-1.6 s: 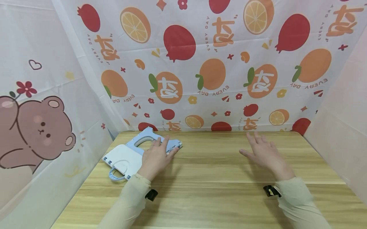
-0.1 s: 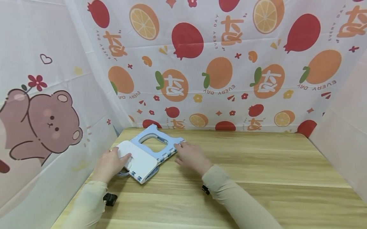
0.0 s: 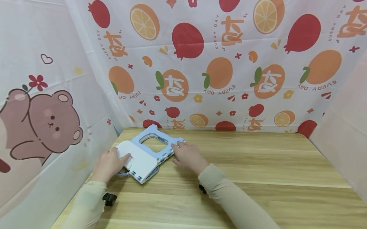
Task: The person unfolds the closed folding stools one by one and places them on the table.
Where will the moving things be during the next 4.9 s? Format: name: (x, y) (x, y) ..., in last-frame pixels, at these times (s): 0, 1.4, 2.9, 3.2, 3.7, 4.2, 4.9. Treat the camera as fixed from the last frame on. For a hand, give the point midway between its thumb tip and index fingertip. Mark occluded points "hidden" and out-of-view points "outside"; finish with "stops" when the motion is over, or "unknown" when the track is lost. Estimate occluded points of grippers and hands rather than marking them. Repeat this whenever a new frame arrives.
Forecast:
blue and white folding stool: (147, 152) (150, 155) (183, 161) (194, 162) (209, 168) (213, 170) (214, 170)
left hand: (111, 153) (115, 159) (153, 158) (164, 159) (180, 161) (184, 158) (179, 167)
right hand: (162, 153) (161, 161) (195, 170) (207, 176) (220, 187) (224, 192) (226, 194)

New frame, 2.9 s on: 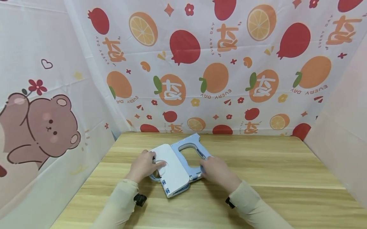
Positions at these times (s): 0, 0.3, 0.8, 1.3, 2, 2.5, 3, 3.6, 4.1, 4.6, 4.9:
blue and white folding stool: (181, 163) (192, 165) (207, 170) (210, 172) (211, 173) (207, 166) (205, 158) (205, 154) (205, 150) (206, 147) (207, 147)
left hand: (151, 161) (162, 162) (178, 164) (182, 161) (176, 170) (177, 158) (174, 148) (176, 138) (180, 136) (190, 142) (193, 146)
right hand: (193, 173) (204, 178) (217, 189) (222, 194) (224, 196) (218, 190) (215, 184) (208, 178) (203, 174) (200, 172) (200, 171)

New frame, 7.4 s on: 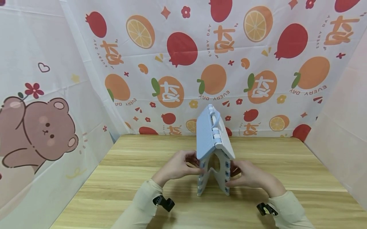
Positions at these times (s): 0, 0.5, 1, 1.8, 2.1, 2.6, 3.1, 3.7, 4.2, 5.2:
blue and white folding stool: (214, 151) (214, 152) (214, 153) (214, 156) (214, 157) (215, 158) (215, 158) stops
left hand: (194, 168) (189, 167) (186, 171) (184, 175) (185, 175) (185, 177) (183, 176) (182, 132) (196, 140) (182, 135)
right hand: (216, 178) (219, 178) (220, 179) (221, 182) (221, 180) (221, 181) (223, 181) (232, 140) (217, 141) (235, 135)

